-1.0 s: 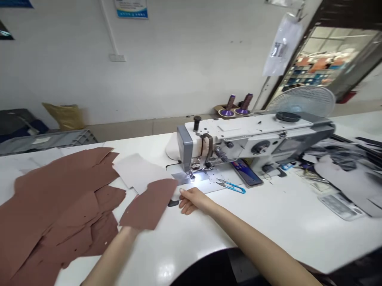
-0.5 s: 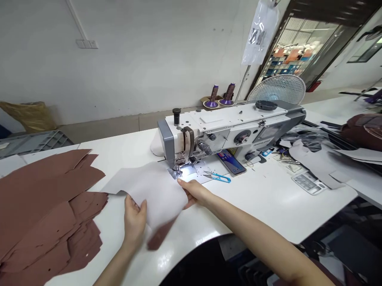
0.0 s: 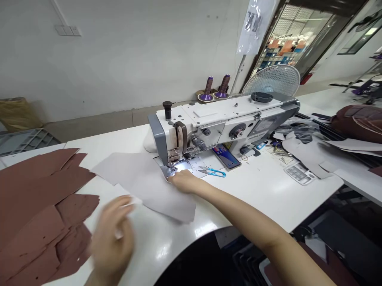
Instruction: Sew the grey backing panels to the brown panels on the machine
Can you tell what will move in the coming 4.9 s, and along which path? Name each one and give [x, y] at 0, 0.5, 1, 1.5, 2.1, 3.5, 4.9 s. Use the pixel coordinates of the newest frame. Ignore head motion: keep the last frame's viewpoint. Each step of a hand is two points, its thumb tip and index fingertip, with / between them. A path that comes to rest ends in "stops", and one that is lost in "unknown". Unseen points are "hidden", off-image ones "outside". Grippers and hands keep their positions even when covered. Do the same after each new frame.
brown panel with grey backing: [146, 187] [136, 188] [136, 198] [137, 197] [136, 197] [135, 191] [131, 160]
left hand: [130, 213]/[134, 201] [169, 190]/[179, 180] [169, 182]/[174, 178] [171, 181]/[179, 174] [172, 180]/[178, 174] [171, 177]/[173, 171] [166, 175]/[172, 170]
right hand: [178, 182]/[172, 185] [187, 191]/[188, 190] [180, 181]/[182, 182] [182, 182]/[180, 184] [180, 182]/[177, 182] [176, 178]/[174, 179] [179, 177]/[177, 176]

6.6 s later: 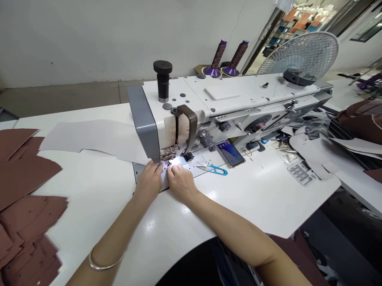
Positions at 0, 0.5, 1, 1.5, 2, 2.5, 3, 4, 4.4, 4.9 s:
brown panel with grey backing: [104, 139] [100, 145] [106, 154] [107, 152] [110, 151] [110, 152] [109, 139] [153, 210] [159, 216] [161, 215]
left hand: [157, 172]/[164, 164] [161, 172]/[161, 165] [161, 171]/[161, 174] [160, 171]/[166, 170] [158, 171]/[166, 167] [157, 168]/[164, 165] [115, 154]/[124, 148] [186, 258]/[191, 265] [157, 182]/[165, 174] [155, 178]/[162, 168]

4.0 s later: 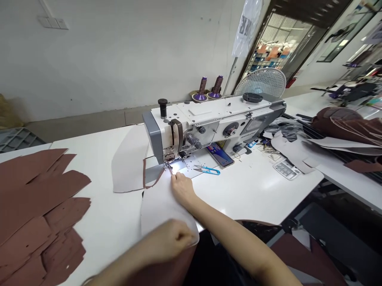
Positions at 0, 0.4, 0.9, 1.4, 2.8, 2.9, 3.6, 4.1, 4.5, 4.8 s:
brown panel with grey backing: [160, 203] [165, 212] [166, 211] [163, 204] [159, 191] [158, 182] [156, 170] [148, 173] [147, 171] [145, 170]
left hand: [187, 232]/[192, 240] [162, 182]/[168, 177] [160, 180]/[166, 173] [161, 178]/[169, 172] [171, 205]/[173, 206] unknown

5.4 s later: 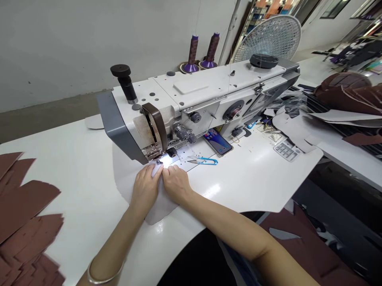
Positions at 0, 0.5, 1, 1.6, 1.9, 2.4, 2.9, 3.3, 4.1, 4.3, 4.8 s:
brown panel with grey backing: [125, 171] [125, 172] [125, 171] [123, 167] [123, 167] [124, 166] [128, 167] [129, 165] [136, 166] stops
left hand: [154, 177]/[162, 167] [156, 176]/[161, 167] [155, 175]/[160, 166] [153, 175]/[160, 167] [153, 175]/[159, 167] [153, 175]/[159, 166] [158, 179]/[161, 174] [152, 176]/[158, 167] [148, 173]/[153, 164] stops

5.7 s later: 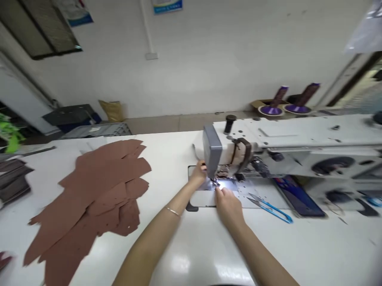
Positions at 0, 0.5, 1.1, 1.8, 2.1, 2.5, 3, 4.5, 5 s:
brown panel with grey backing: [200, 149] [195, 156] stops
brown panel with grey backing: [84, 191] [83, 199] [130, 171] [185, 197] [184, 191] [173, 191] [178, 190] stops
left hand: [206, 172]/[210, 163] [134, 179]/[136, 170] [116, 163]/[119, 162] [200, 210]/[204, 207] [210, 206]/[210, 196] [204, 193]/[211, 187] [210, 192]/[220, 188] [207, 198]/[221, 192] [208, 197]/[218, 193]
right hand: [219, 195]/[217, 193] [218, 197]/[215, 195] [206, 201]/[202, 202] [211, 198]/[205, 199] [212, 192]/[214, 197] [221, 199]/[217, 197] [223, 203]/[219, 195] stops

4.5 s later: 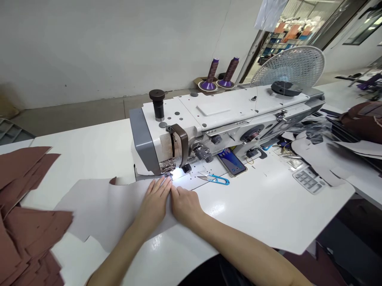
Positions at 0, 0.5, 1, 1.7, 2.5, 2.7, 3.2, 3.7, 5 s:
brown panel with grey backing: [116, 211] [115, 210] [115, 211] [113, 210] [116, 208] [116, 209] [115, 204] [115, 193] [118, 159]
left hand: [161, 196]/[174, 183] [161, 195]/[171, 185] [161, 194]/[171, 184] [167, 188]/[171, 179] [167, 188]/[171, 179] [167, 188]/[170, 180] [167, 189]/[170, 179] [164, 188]/[167, 179] [161, 185]/[167, 179]
right hand: [176, 196]/[172, 192] [176, 197]/[171, 189] [176, 197]/[171, 187] [176, 192]/[170, 185] [174, 191]/[169, 183] [174, 190]/[169, 184] [174, 186]/[170, 183] stops

